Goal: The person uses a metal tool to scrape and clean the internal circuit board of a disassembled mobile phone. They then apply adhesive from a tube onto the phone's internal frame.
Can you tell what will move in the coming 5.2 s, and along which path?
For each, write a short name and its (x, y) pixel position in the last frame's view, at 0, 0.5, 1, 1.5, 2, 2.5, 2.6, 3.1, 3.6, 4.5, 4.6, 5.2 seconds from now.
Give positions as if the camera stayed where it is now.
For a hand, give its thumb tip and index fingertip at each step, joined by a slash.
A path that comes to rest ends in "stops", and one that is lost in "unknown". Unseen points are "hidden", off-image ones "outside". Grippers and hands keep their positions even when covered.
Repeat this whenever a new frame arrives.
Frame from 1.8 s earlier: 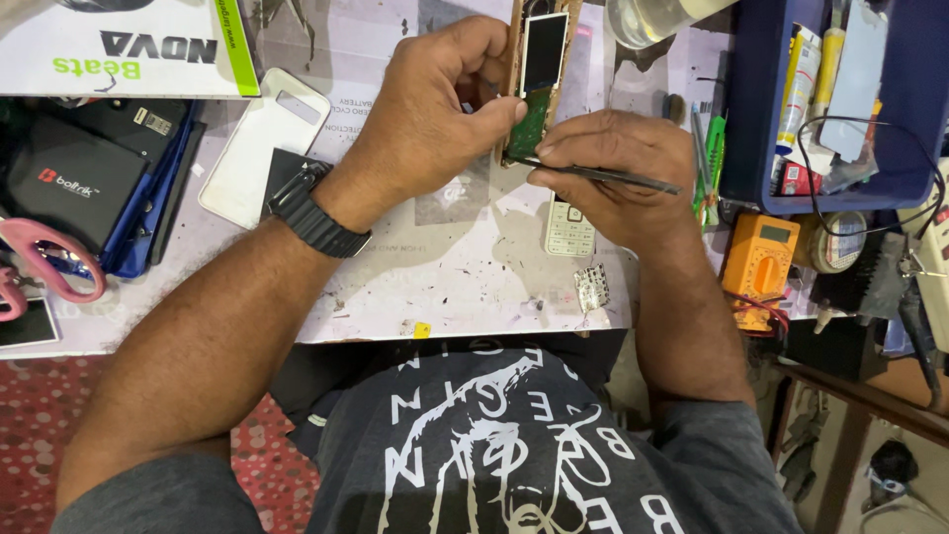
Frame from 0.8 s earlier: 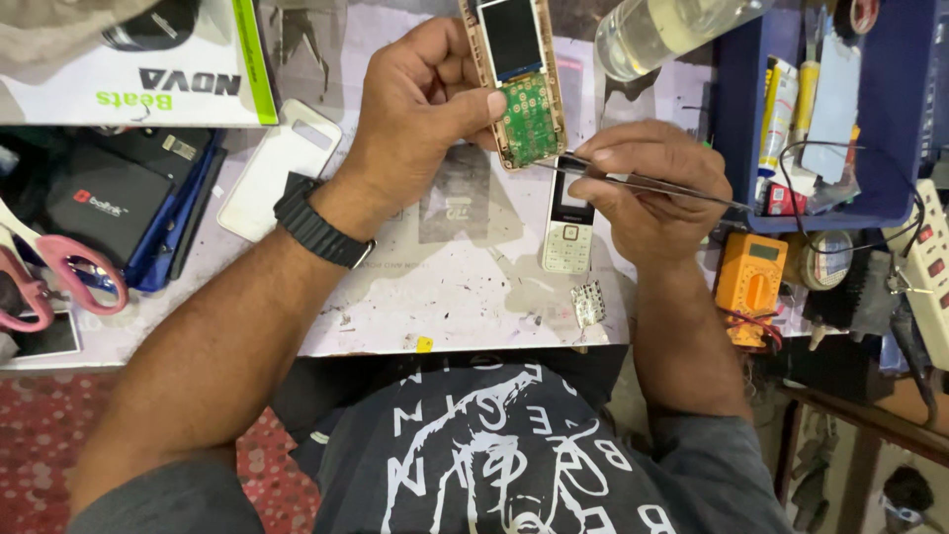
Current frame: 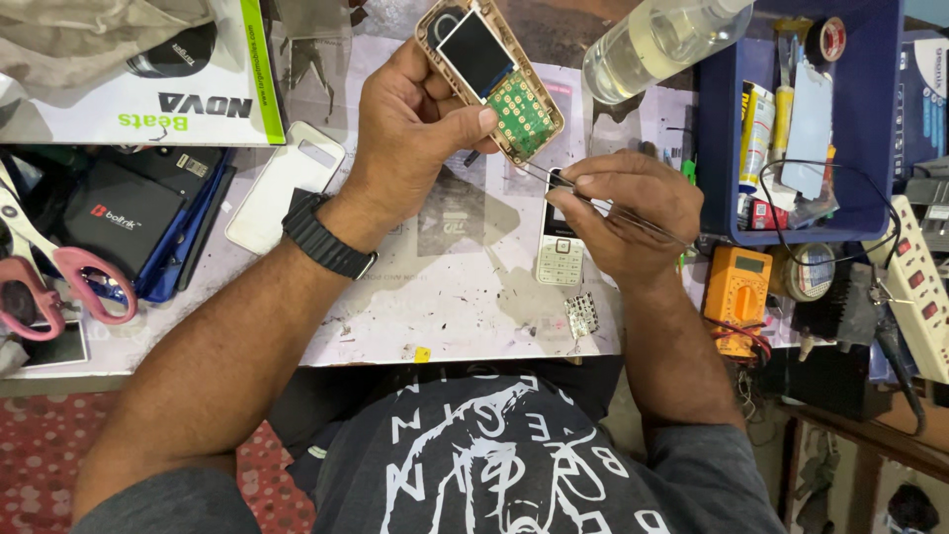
opened gold phone body with green circuit board: (491, 80) (484, 76) (482, 78) (483, 81) (477, 88) (487, 103) (488, 108) (495, 122) (499, 136) (495, 117) (481, 112) (507, 131)
metal tweezers: (608, 206) (615, 206) (631, 214) (677, 185) (649, 186) (627, 177) (618, 184) (639, 158) (606, 213) (700, 163) (662, 170) (666, 179)
left hand: (487, 114)/(480, 59) (486, 116)/(470, 69) (479, 118)/(468, 69) (478, 121)/(469, 66) (478, 122)/(472, 59) (477, 121)/(473, 80) (480, 121)/(475, 85) (483, 136)/(487, 92) (489, 142)/(478, 125) (470, 113)/(488, 96) (458, 107)/(477, 88) (484, 118)/(506, 106)
right hand: (548, 191)/(586, 184) (556, 188)/(597, 180) (578, 191)/(617, 186) (627, 162)/(675, 157) (605, 169)/(639, 161) (580, 188)/(599, 164) (579, 193)/(598, 170) (615, 179)/(616, 147) (553, 214)/(569, 200) (656, 169)/(691, 119) (656, 174)/(688, 114) (549, 164)/(562, 113)

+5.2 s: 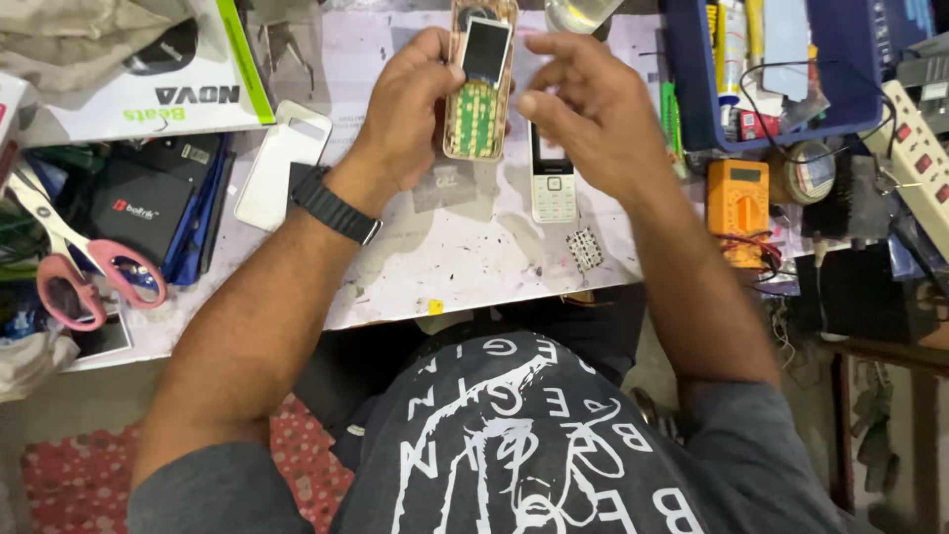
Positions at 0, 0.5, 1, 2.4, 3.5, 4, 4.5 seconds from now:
opened gold phone body with green circuit board: (480, 80) (491, 71) (486, 73) (508, 87) (475, 124) (471, 134) (467, 144)
metal tweezers: (663, 103) (681, 117) stops
left hand: (455, 71)/(475, 55) (486, 109)/(497, 42) (481, 110)/(491, 58) (495, 129)/(515, 71) (457, 95)/(460, 108) unknown
right hand: (525, 104)/(529, 51) (517, 80)/outside (510, 92)/(528, 6) (543, 32)/(540, 7) (617, 180)/(630, 174) (582, 271)/(610, 221) (591, 261)/(607, 227)

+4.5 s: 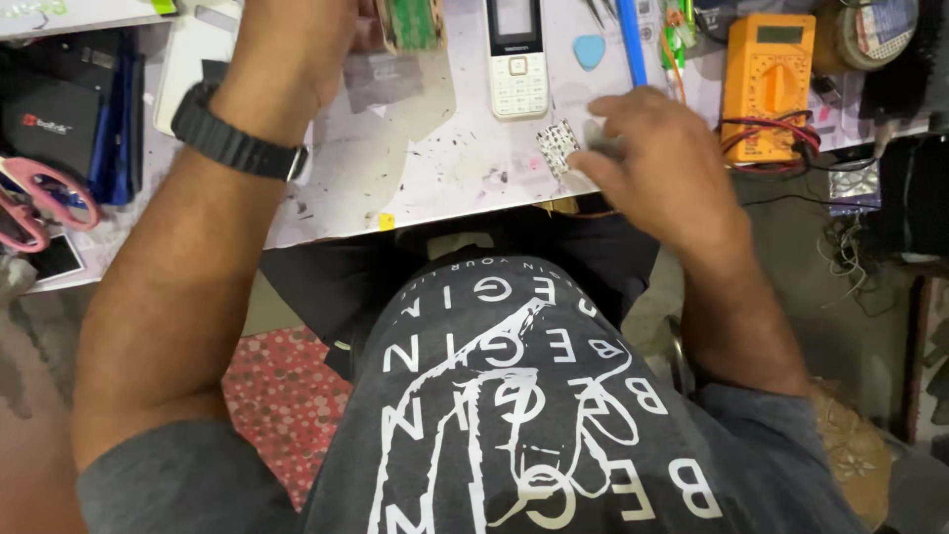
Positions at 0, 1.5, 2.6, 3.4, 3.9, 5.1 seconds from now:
opened gold phone body with green circuit board: (411, 15) (449, 45) (424, 15) (424, 15) (424, 15) (416, 4)
yellow and purple adhesive tube: hidden outside outside (726, 22) (705, 28) (662, 31)
left hand: outside (426, 25)/(399, 0) outside (600, 10)/(571, 14) outside/(554, 29) (434, 21)/outside
right hand: (575, 161)/(594, 114) outside outside (683, 31)/outside (692, 35)/outside (659, 46)/outside

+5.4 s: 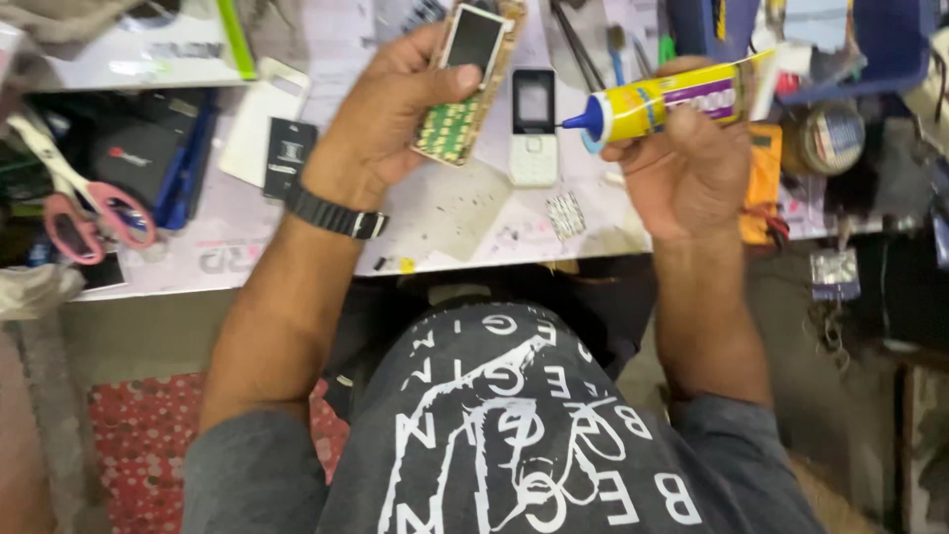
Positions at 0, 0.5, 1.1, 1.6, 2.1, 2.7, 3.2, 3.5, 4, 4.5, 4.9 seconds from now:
opened gold phone body with green circuit board: (469, 80) (442, 15) (440, 17) (443, 20) (442, 19) (442, 18) (444, 21) (444, 20) stops
yellow and purple adhesive tube: (675, 102) (595, 14) (567, 58) (553, 64) (536, 62) (541, 58) (543, 68) (542, 65) (542, 69) (542, 66) (543, 60)
left hand: (477, 78)/(489, 38) outside (421, 0)/(487, 12) (429, 5)/(487, 20) stops
right hand: (681, 114)/(670, 73) (579, 26)/outside (546, 61)/(575, 27) (529, 76)/(559, 33) (511, 73)/(539, 28) (514, 70)/(544, 25) (517, 78)/(542, 37) (517, 77)/(540, 36) (518, 83)/(540, 42) (516, 80)/(540, 48) (517, 71)/(539, 45)

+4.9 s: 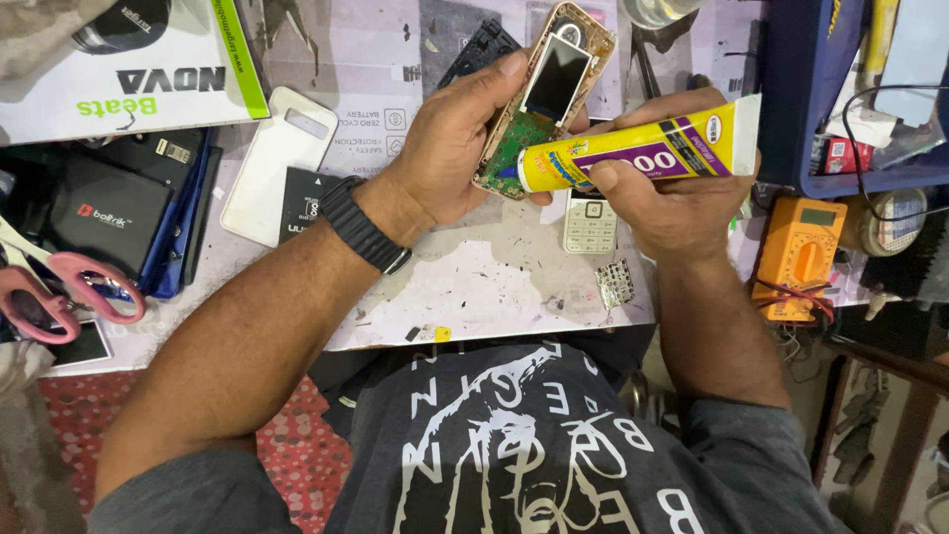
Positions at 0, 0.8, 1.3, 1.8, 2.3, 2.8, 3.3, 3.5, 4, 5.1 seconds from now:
yellow and purple adhesive tube: (638, 151) (652, 133) (663, 130) (668, 136) (633, 149) (634, 146) (643, 138) (648, 133) (655, 128) (662, 120)
right hand: (605, 159)/(634, 128) (618, 141)/(649, 113) (629, 134)/(659, 109) (627, 148)/(667, 104) (601, 155)/(635, 115) (601, 152)/(634, 119) (611, 143)/(642, 114) (616, 138)/(647, 109) (620, 136)/(655, 104) (630, 129)/(667, 98)

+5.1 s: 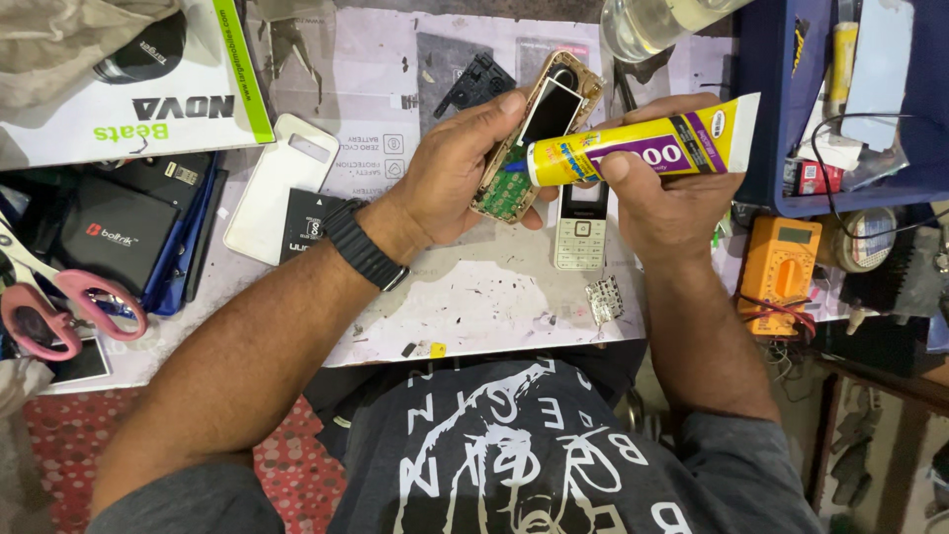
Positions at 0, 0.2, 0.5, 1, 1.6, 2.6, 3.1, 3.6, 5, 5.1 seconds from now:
yellow and purple adhesive tube: (641, 147) (638, 152) (644, 145) (637, 150) (651, 143) (669, 144) (667, 147) (662, 168) stops
left hand: (510, 95)/(566, 104) (511, 95)/(566, 105) (510, 95)/(567, 107) (510, 96)/(565, 99) (510, 98)/(565, 114) (512, 97)/(566, 125) (513, 98)/(568, 119) (508, 95)/(566, 113) stops
right hand: (612, 155)/(645, 128) (610, 157)/(640, 123) (615, 150)/(648, 116) (612, 156)/(642, 126) (621, 144)/(653, 118) (644, 143)/(681, 113) (636, 149)/(678, 115) (624, 164)/(680, 131) stops

